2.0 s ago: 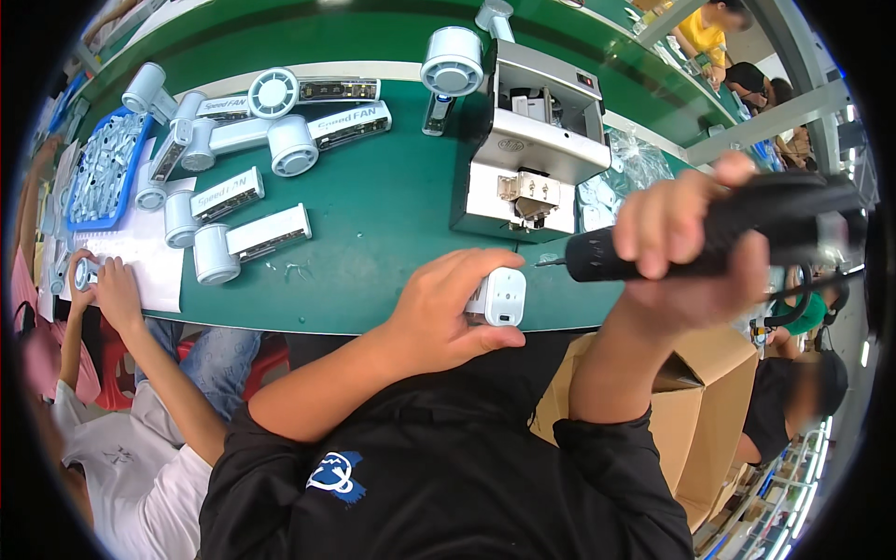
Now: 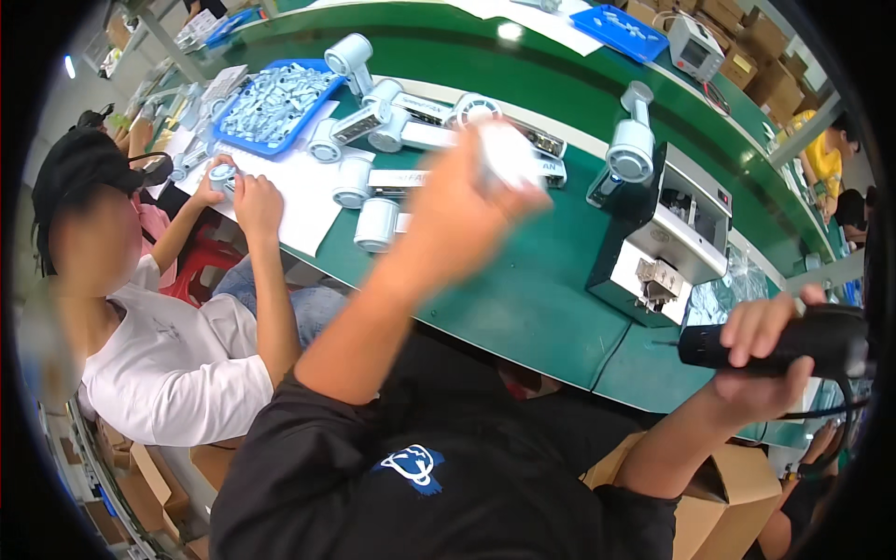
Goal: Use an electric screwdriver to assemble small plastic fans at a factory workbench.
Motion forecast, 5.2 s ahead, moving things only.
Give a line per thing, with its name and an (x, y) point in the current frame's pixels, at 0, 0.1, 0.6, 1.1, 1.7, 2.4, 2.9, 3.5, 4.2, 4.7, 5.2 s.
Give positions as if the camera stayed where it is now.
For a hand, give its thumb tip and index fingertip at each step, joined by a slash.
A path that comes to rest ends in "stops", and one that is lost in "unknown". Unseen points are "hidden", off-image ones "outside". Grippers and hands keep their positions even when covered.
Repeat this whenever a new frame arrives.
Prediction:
black electric screwdriver: (777, 344) (772, 338) (768, 328) (755, 285) (752, 212) (752, 212) (752, 212) (766, 226) (761, 260) (786, 354) (778, 370)
light blue handheld fan: (507, 157) (401, 87) (344, 133) (317, 158) stops
light blue handheld fan: (637, 102) (637, 102) (637, 102) (637, 102) (619, 94) (613, 190) (589, 342) (598, 335) (607, 335) (616, 342) (621, 348)
light blue plastic end cap: hidden hidden hidden hidden hidden hidden (637, 350) (603, 335) (611, 335) (627, 348) (635, 355)
left hand: (541, 191)/(499, 139) (443, 104)/(401, 79) (354, 151)/(347, 115) (602, 111)/(621, 93) (608, 100)/(621, 105) (657, 228)/(653, 163) (586, 388)/(605, 293) (595, 355)/(618, 308) (603, 370)/(624, 308) (623, 382)/(643, 322) (620, 383)/(649, 329)
right hand: (806, 375)/(804, 270) (790, 367)/(789, 269) (766, 364)/(761, 266) (656, 324)/(713, 291) (729, 331)/(739, 317) (760, 442)/(776, 426) (642, 348)/(661, 315) (745, 223)/(759, 184) (732, 246)/(732, 223) (843, 394)/(844, 281) (804, 421)/(818, 325)

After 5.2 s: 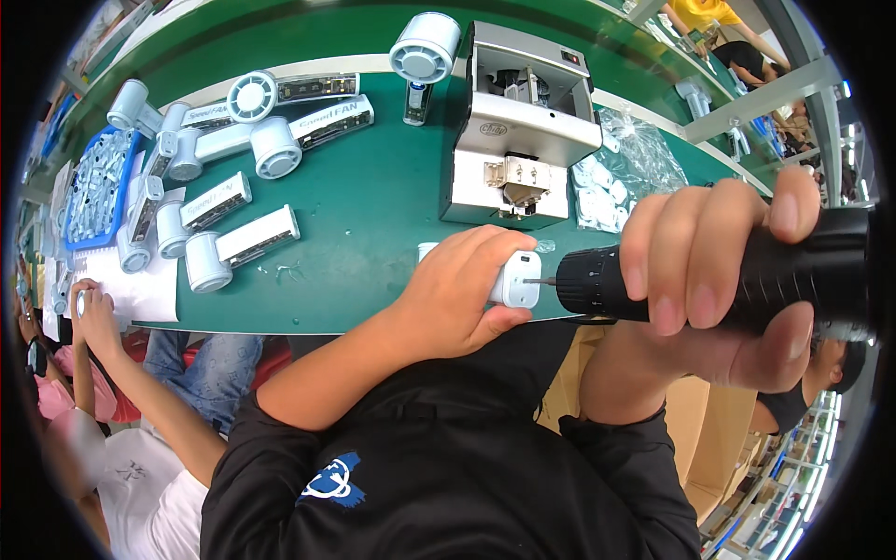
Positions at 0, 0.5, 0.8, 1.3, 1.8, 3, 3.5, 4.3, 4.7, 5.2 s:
black electric screwdriver: (728, 277) (663, 123) (645, 120) (724, 295) (702, 299) (714, 243) (685, 175) (655, 110) stops
light blue handheld fan: (501, 276) (471, 274) (470, 274) (487, 275) (496, 275) (111, 158) (141, 147) (135, 162) stops
light blue plastic end cap: (522, 279) (479, 272) (477, 273) (505, 274) (517, 276) hidden hidden hidden hidden hidden
left hand: (520, 314)/(525, 243) (485, 310)/(480, 230) (483, 316)/(477, 230) (511, 327)/(499, 236) (522, 328)/(511, 239) (122, 165)/(115, 132) (145, 162)/(137, 128) (452, 224)/(459, 216) (475, 265)/(478, 260) (478, 256)/(481, 248)
right hand: (792, 352)/(785, 200) (643, 114)/(626, 71) (605, 120)/(590, 84) (803, 383)/(821, 224) (756, 409)/(789, 251) (690, 270)/(664, 155) (600, 203)/(613, 122) (614, 379)/(664, 373) (781, 173)/(789, 167) unknown

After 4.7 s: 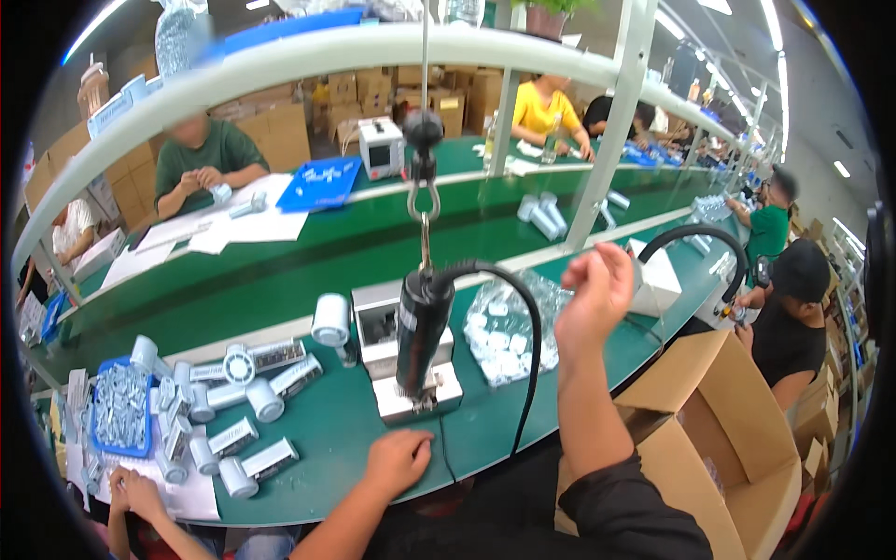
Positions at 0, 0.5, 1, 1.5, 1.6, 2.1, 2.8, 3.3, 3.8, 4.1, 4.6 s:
clear water bottle with red label: (462, 11) outside (625, 69) (516, 477) (524, 486) (526, 483) (505, 536) (518, 514) outside outside (489, 550)
white bottle cap: hidden hidden outside (503, 454) (533, 464) (584, 468) (609, 490) (575, 451) stops
left hand: (423, 442)/(425, 438) (422, 436)/(424, 430) (427, 449)/(431, 444) (544, 519)/(506, 443) (540, 516)/(506, 454) (526, 506)/(514, 451) outside/(521, 510) (504, 508)/(494, 460) (491, 519)/outside unknown
right hand: (587, 250)/(591, 239) outside (561, 146)/(594, 96) (547, 512)/(525, 463) (566, 497)/(548, 459) (570, 488)/(569, 459) (603, 494)/(600, 508) (576, 470)/(569, 468) (578, 459)/(566, 459) (576, 455)/(564, 456) (573, 466)/(566, 453)

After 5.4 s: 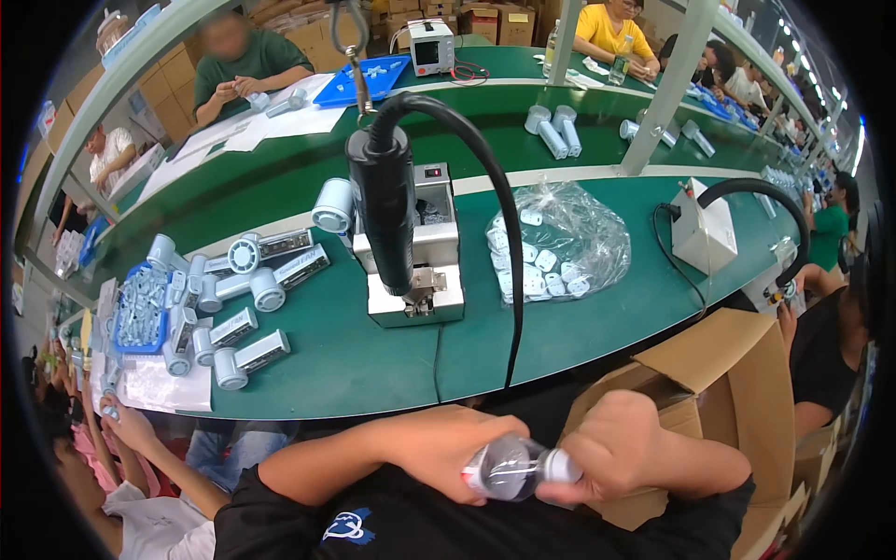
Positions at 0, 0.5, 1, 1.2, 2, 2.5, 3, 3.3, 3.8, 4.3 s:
light blue handheld fan: (545, 130) (545, 130) (545, 130) (545, 130) (531, 134) (526, 129) (623, 455) (441, 441) (410, 348) (427, 417)
light blue plastic end cap: hidden hidden hidden hidden hidden hidden hidden hidden (545, 240) (358, 390)
clear water bottle with red label: (504, 469) (556, 480) hidden hidden outside outside hidden hidden hidden hidden
white bottle cap: (561, 466) (580, 522) hidden hidden hidden hidden hidden hidden hidden hidden
left hand: (479, 499)/(522, 443) (541, 500)/(556, 411) (408, 396)/(408, 392) (393, 382)/(394, 379) (399, 378)/(400, 374) (400, 376)/(402, 371) (427, 468)/(422, 422) (438, 446)/(422, 389) (392, 368)/(375, 319) (320, 413)/(393, 385)
right hand: (549, 475)/(587, 455) (535, 476)/(512, 408) unknown

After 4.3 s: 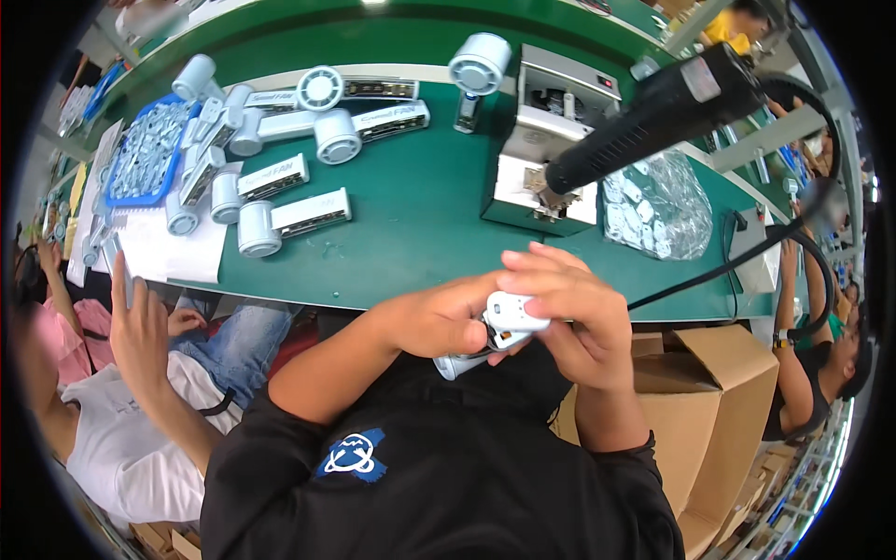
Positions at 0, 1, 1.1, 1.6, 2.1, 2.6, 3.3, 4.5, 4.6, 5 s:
black electric screwdriver: (655, 120) (680, 149) (677, 142) (675, 156) (709, 258) (699, 259) (685, 174) (667, 221) stops
light blue handheld fan: (487, 336) (500, 286) (499, 286) (502, 284) (534, 292) (537, 293) (526, 291) (538, 293) stops
light blue plastic end cap: (517, 311) (509, 281) (507, 280) (509, 278) (551, 287) (554, 290) (539, 286) (554, 287) stops
left hand: (473, 338)/(540, 310) (520, 322)/(524, 252) (519, 322)/(523, 252) (517, 325)/(520, 244) (557, 323)/(560, 260) (561, 326)/(563, 262) (551, 329)/(538, 258) (559, 330)/(549, 262) stops
right hand: (536, 339)/(536, 312) (678, 117)/(664, 98) (678, 113)/(663, 96) (672, 132)/(656, 107) (820, 346)/(802, 209) (807, 362)/(798, 239) (706, 166)/(669, 114) (815, 338)/(794, 191) (811, 345)/(797, 196) (807, 344)/(793, 202)

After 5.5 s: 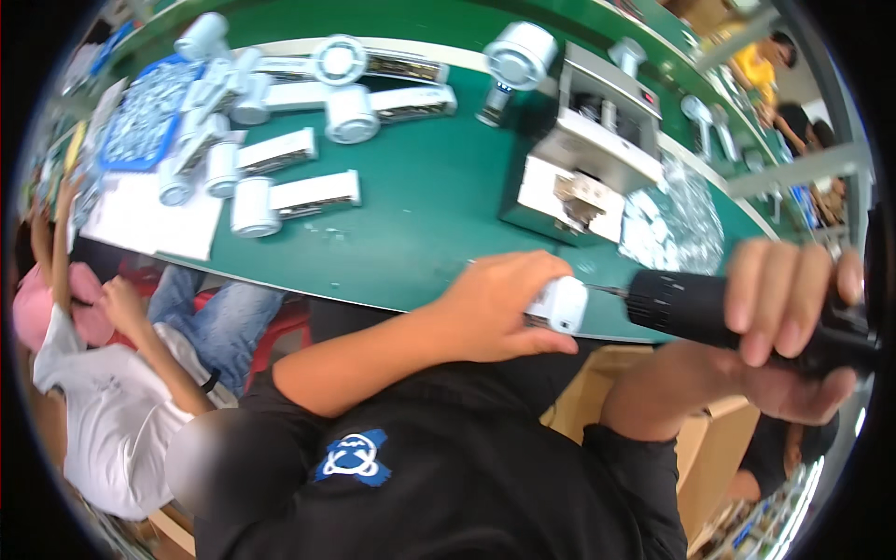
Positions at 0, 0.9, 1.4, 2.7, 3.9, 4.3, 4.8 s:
black electric screwdriver: (749, 316) (738, 307) (736, 299) (711, 157) (711, 157) (711, 157) (750, 190)
light blue handheld fan: (549, 302) (279, 56) (285, 96) hidden (314, 96) stops
light blue handheld fan: (627, 57) (627, 57) (627, 57) (616, 43) (531, 306) (532, 310) (525, 294)
light blue plastic end cap: hidden hidden hidden (664, 187) (632, 356) (543, 309) (527, 291)
left hand: (565, 353)/(564, 279) (290, 12)/(253, 26) (307, 56)/(286, 49) (587, 49)/(577, 37) (566, 358)/(558, 239) (548, 360)/(549, 269) (525, 334)/(533, 254)
right hand: (816, 423)/(844, 283) (730, 335)/(733, 227) (688, 325)/(710, 233) (659, 210)/(653, 200) (699, 397)/(723, 363) (567, 289)/(580, 250) (738, 144)/(722, 112)

